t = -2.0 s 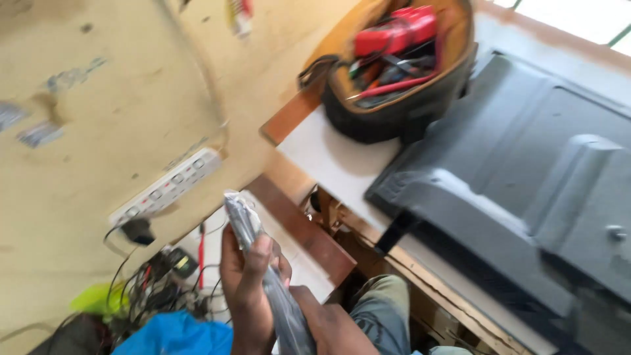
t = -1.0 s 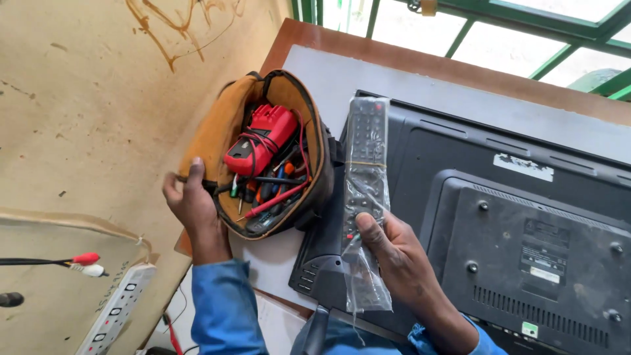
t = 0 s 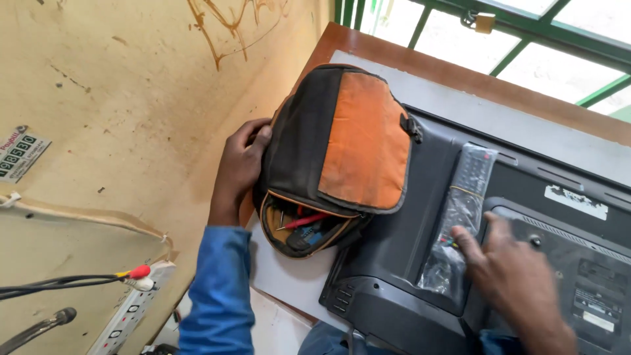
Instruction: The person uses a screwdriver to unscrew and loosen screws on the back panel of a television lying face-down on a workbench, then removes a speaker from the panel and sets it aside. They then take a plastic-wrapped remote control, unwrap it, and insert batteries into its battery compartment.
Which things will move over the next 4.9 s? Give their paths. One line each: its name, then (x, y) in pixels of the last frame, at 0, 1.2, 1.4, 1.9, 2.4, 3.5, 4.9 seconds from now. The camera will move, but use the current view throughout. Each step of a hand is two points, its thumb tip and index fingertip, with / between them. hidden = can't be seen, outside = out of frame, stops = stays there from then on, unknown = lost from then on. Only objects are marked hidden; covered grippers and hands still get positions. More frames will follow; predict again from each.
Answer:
orange and black tool bag: (330, 158) (331, 170) (332, 167) (333, 155) (329, 163) (349, 177) (352, 180)
left hand: (267, 126)/(275, 122) (278, 103)/(285, 105) (279, 102)/(284, 105) (261, 111)/(263, 112) (236, 129)/(234, 122) (241, 115)/(201, 107) (267, 126)/(244, 118)
right hand: (457, 222)/(483, 216) (298, 87)/(302, 93) (305, 83)/(301, 85) (238, 186)/(212, 175) (257, 164)/(272, 161) (294, 149)/(301, 137) (287, 141)/(302, 129)

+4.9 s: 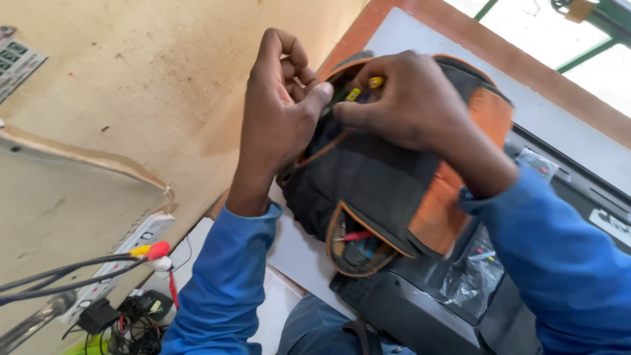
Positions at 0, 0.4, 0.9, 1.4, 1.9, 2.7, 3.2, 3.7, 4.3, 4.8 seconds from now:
black remote control in plastic sleeve: (493, 237) (493, 237) (498, 227) outside outside outside outside outside (628, 296) outside
orange and black tool bag: (396, 168) (382, 152) stops
yellow and blue battery: (376, 83) (613, 201) (595, 325) outside outside outside outside outside outside outside
yellow and blue battery: (353, 96) (593, 216) outside outside hidden hidden hidden outside outside outside
thin yellow rubber band: hidden (546, 211) outside outside outside outside outside outside (627, 217) outside
left hand: (323, 87)/(300, 71) (366, 125)/(356, 102) (522, 236)/(522, 183) outside outside outside outside outside (625, 217)/outside outside
right hand: (339, 109)/(357, 98) (625, 226)/(582, 200) (606, 302)/(576, 296) outside outside outside outside outside outside outside

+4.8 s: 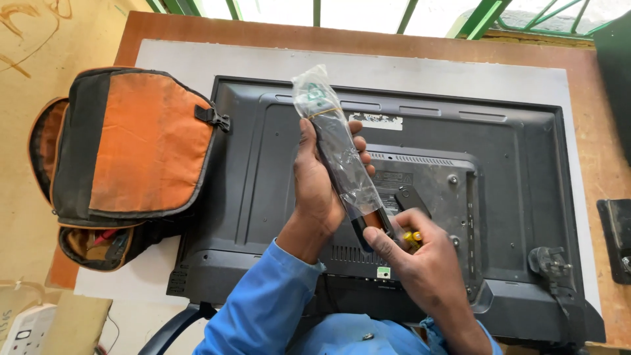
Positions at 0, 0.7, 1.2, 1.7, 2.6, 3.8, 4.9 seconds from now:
black remote control in plastic sleeve: (346, 170) (344, 185) (341, 174) (349, 182) (366, 183) (377, 191) (366, 188)
yellow and blue battery: (417, 237) (403, 267) (401, 232) (405, 226) hidden (391, 241) (383, 238)
yellow and blue battery: (408, 239) (396, 260) (419, 240) (435, 227) hidden (429, 238) (374, 240)
thin yellow rubber band: (322, 112) (308, 87) (322, 101) (332, 112) (352, 111) (368, 102) (355, 110)
left hand: (300, 121)/(360, 126) (285, 108)/(340, 114) (317, 132)/(357, 133) (326, 139)/(364, 142) (352, 140)/(379, 149) (357, 133)/(399, 141) (346, 135)/(386, 145)
right hand: (369, 232)/(395, 235) (354, 262)/(374, 249) (405, 240)/(400, 231) (411, 217)/(405, 211) (384, 231)/(380, 218) (432, 247)/(420, 235) (398, 221)/(402, 211)

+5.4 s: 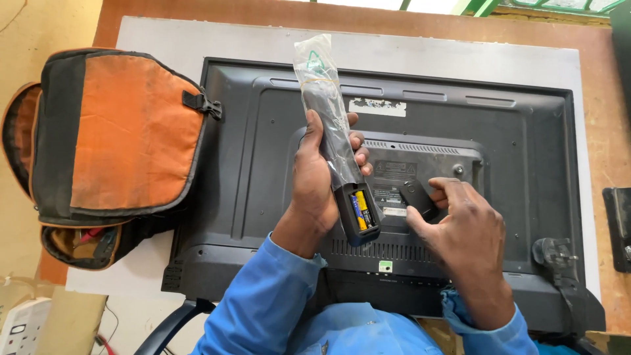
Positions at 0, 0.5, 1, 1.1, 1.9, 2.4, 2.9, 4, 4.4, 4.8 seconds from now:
black remote control in plastic sleeve: (340, 163) (349, 167) (350, 168) (351, 168) (347, 163) (342, 161) (350, 169) (348, 170) (348, 160) (369, 157)
black battery cover: (418, 199) (416, 207) (419, 203) (420, 204) (376, 215) (352, 209) (348, 216) (354, 215) (361, 208) hidden
thin yellow rubber band: (318, 82) (330, 95) (331, 96) (333, 97) (315, 85) (312, 85) (335, 90) (328, 98) (324, 94) (359, 116)
left hand: (308, 111)/(356, 119) (317, 115)/(366, 122) (318, 116)/(365, 123) (319, 117)/(365, 125) (308, 116)/(353, 119) (305, 116)/(353, 120) (319, 120)/(372, 133) (325, 119)/(362, 129) (335, 124)/(367, 133) (389, 178)/(392, 165)
right hand: (411, 210)/(429, 185) (412, 217)/(414, 195) (414, 216)/(417, 183) (413, 216)/(418, 189) (375, 219)/(382, 206) (363, 210)/(373, 204) (361, 245)/(368, 210) (402, 220)/(396, 228) (372, 234)/(398, 217) (381, 208)/(404, 212)

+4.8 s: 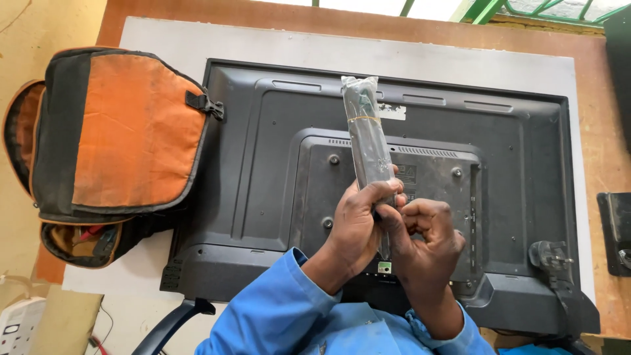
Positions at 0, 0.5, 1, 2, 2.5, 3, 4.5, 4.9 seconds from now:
black remote control in plastic sleeve: (373, 160) (420, 162) (416, 159) (355, 140) (421, 189) (435, 214) (409, 161) (408, 167)
thin yellow rubber band: (364, 119) (426, 145) (410, 173) (420, 198) (478, 219) (564, 185) (373, 194) (382, 211)
left hand: (393, 181)/(396, 169) (410, 220)/(409, 174) (390, 232)/(385, 166) (371, 193)/(375, 185) (381, 223)/(375, 185) (389, 236)/(389, 200) (380, 215)/(364, 167) (398, 229)/(373, 215)
right hand: (385, 210)/(407, 215) (418, 180)/(447, 133) (407, 196)/(412, 203) (473, 213)/(473, 156) (559, 205)/(444, 150) (630, 203)/(473, 159) (391, 214)/(386, 200) (403, 218)/(407, 210)

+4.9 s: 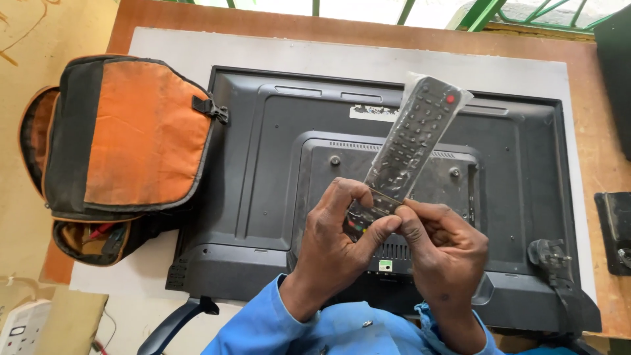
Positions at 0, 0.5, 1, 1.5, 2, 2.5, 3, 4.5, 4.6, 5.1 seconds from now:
black remote control in plastic sleeve: (404, 160) (420, 168) (416, 168) (406, 180) (431, 186) (332, 173) (151, 155) (14, 176) (44, 169) (297, 138)
orange and black tool bag: (121, 150) (121, 150) (121, 150) (121, 150) (121, 150) (122, 151) (35, 162) (120, 123) (88, 113) (102, 131)
thin yellow rubber band: (380, 202) (394, 206) (400, 205) (405, 208) (434, 234) (343, 217) (185, 218) (52, 214) (85, 210) (295, 168)
left hand: (395, 217)/(370, 205) (408, 223)/(374, 208) (395, 218)/(389, 196) (387, 230)/(379, 220) (346, 255)/(340, 199) (152, 159)/(167, 127) (17, 199)/(30, 173) (78, 46)/(66, 40) (31, 24)/(26, 18) (219, 132)/(201, 103)
right hand: (400, 210)/(404, 202) (424, 201)/(415, 207) (396, 203)/(391, 183) (386, 210)/(386, 197) (398, 237)/(408, 220) (313, 232)/(319, 201) (141, 241)/(160, 219) (29, 238)/(37, 213) (51, 220)/(58, 196) (267, 162)/(276, 161)

